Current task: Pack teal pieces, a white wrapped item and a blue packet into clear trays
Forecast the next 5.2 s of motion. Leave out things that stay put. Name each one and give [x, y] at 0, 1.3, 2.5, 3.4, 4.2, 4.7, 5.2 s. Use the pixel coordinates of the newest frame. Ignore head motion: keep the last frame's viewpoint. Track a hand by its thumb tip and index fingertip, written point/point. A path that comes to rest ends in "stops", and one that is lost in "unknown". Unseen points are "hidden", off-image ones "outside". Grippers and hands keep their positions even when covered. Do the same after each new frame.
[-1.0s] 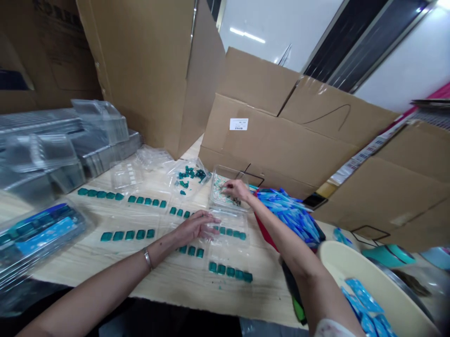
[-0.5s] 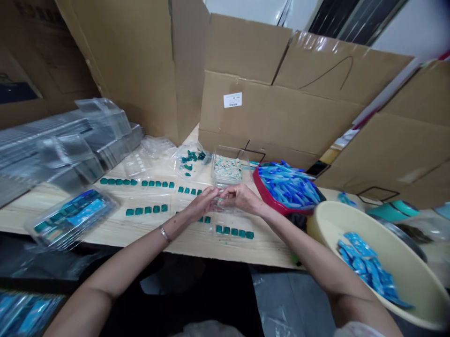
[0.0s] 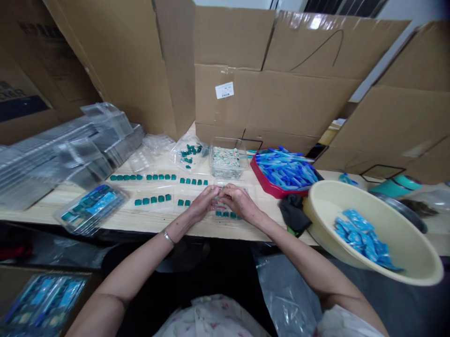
clear plastic tray: [221, 199] [234, 210] [251, 222] [184, 228] [147, 237] [138, 244] [134, 241]
small white wrapped item: [218, 197] [217, 209] [236, 226] [170, 239] [134, 254] [126, 264] [121, 261]
blue pen-shaped tube: hidden [286, 173] [252, 207] [178, 212] [134, 224] [124, 234] [116, 234]
blue patterned packet: hidden hidden [349, 224] [191, 227] [157, 233] [149, 241] [144, 239]
left hand: [220, 188]/[222, 190] [215, 200]/[217, 197] [236, 214]/[238, 209] [163, 228]/[169, 221] [130, 242]/[131, 234] [116, 253]/[125, 245] [109, 252]/[118, 244]
right hand: [222, 198]/[219, 201] [267, 168]/[267, 171] [347, 229]/[341, 227] [234, 196]/[231, 195] [180, 167]/[180, 168] [134, 185]/[135, 180] [128, 182]/[127, 178]

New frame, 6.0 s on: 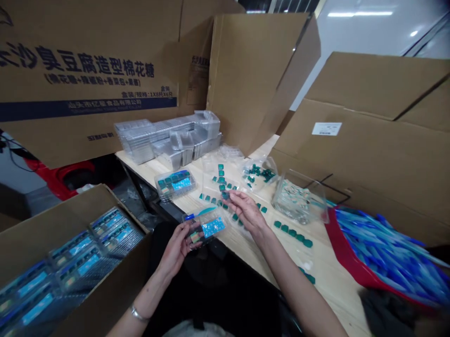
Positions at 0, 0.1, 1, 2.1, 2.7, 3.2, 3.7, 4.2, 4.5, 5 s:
clear plastic tray: [205, 227] [207, 231] [209, 232] [218, 228] stops
blue pen-shaped tube: [199, 213] [202, 217] hidden [221, 218] stops
clear insert with teal pieces: [222, 181] [224, 186] [208, 218] [205, 221] [206, 219] [207, 219] [213, 198] [211, 202] [215, 202] [225, 212]
left hand: [190, 227]/[193, 222] [192, 230]/[194, 225] [178, 227]/[188, 220] [204, 222]/[205, 209] [205, 221]/[207, 206] [206, 221]/[208, 206] [215, 201]/[220, 194] [208, 203]/[213, 197] [220, 209]/[222, 199] [235, 221]/[236, 213]
right hand: [233, 195]/[231, 193] [235, 201]/[234, 198] [229, 243]/[223, 232] [232, 231]/[223, 224] [232, 231]/[224, 226] [232, 229]/[224, 227] [234, 212]/[229, 215] [232, 211]/[236, 199] [237, 216]/[238, 207] [247, 227]/[249, 214]

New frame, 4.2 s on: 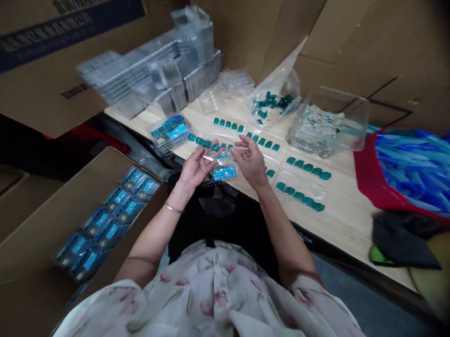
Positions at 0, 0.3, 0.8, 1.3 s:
clear insert with teal pieces: [210, 145] [212, 143] [226, 153] [186, 148]
left hand: [204, 147]/[211, 139] [215, 149]/[219, 138] [233, 159]/[236, 151] [185, 145]/[197, 145]
right hand: [232, 150]/[237, 137] [235, 154]/[238, 144] [247, 163]/[252, 150] [354, 269]/[354, 261]

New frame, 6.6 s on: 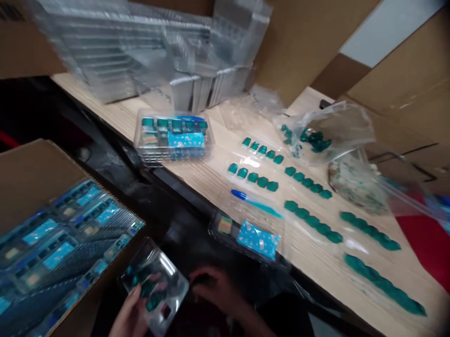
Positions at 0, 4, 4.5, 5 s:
clear insert with teal pieces: [153, 286] hidden hidden [275, 284]

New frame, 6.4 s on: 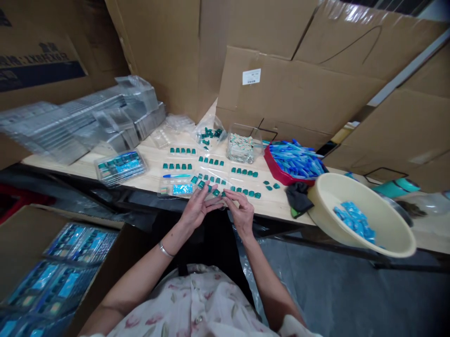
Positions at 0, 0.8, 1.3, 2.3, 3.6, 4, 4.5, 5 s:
small white wrapped item: [165, 189] [165, 189] [165, 189] [165, 189] hidden hidden hidden [166, 204]
clear insert with teal pieces: [209, 188] [208, 185] [210, 186] [182, 172] [173, 181] [176, 180] [178, 181] [178, 185]
left hand: [208, 187]/[211, 181] [208, 185]/[209, 176] [210, 186]/[213, 179] [153, 189]/[148, 188] [154, 180]/[155, 177] [164, 186]/[160, 180] [166, 191]/[158, 182] [160, 190]/[159, 191]
right hand: [226, 199]/[224, 196] [227, 197]/[222, 194] [228, 191]/[237, 177] [198, 175]/[203, 167] [192, 183]/[182, 185] [197, 185]/[186, 183] [193, 184]/[196, 174] unknown

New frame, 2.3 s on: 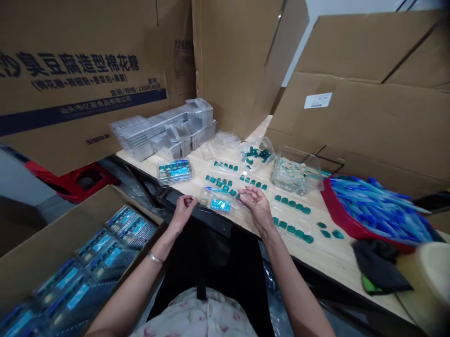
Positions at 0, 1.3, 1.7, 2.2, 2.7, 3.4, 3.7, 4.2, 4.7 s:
clear plastic tray: [217, 201] [215, 202] [217, 202] [218, 203] [215, 209] [173, 167] stops
small white wrapped item: [204, 201] hidden hidden hidden [202, 214] [162, 172] [165, 175] hidden hidden
blue pen-shaped tube: [218, 191] [217, 192] [218, 192] [216, 193] [212, 197] [171, 159] [174, 163] hidden hidden
blue patterned packet: [221, 205] [220, 205] [221, 206] [221, 208] [219, 212] [177, 169] stops
clear insert with teal pieces: [226, 189] [215, 195] [217, 195] [218, 196] [217, 200] [172, 161] stops
left hand: [196, 199]/[191, 196] [198, 190]/[198, 186] [205, 198]/[201, 190] [205, 203]/[200, 192] [201, 201]/[199, 201] [157, 160]/[157, 165] [163, 165]/[162, 164] [153, 157]/[151, 155] [221, 180]/[222, 178]
right hand: [243, 197]/[248, 189] [233, 203]/[222, 202] [237, 206]/[227, 201] [232, 202]/[236, 193] unknown

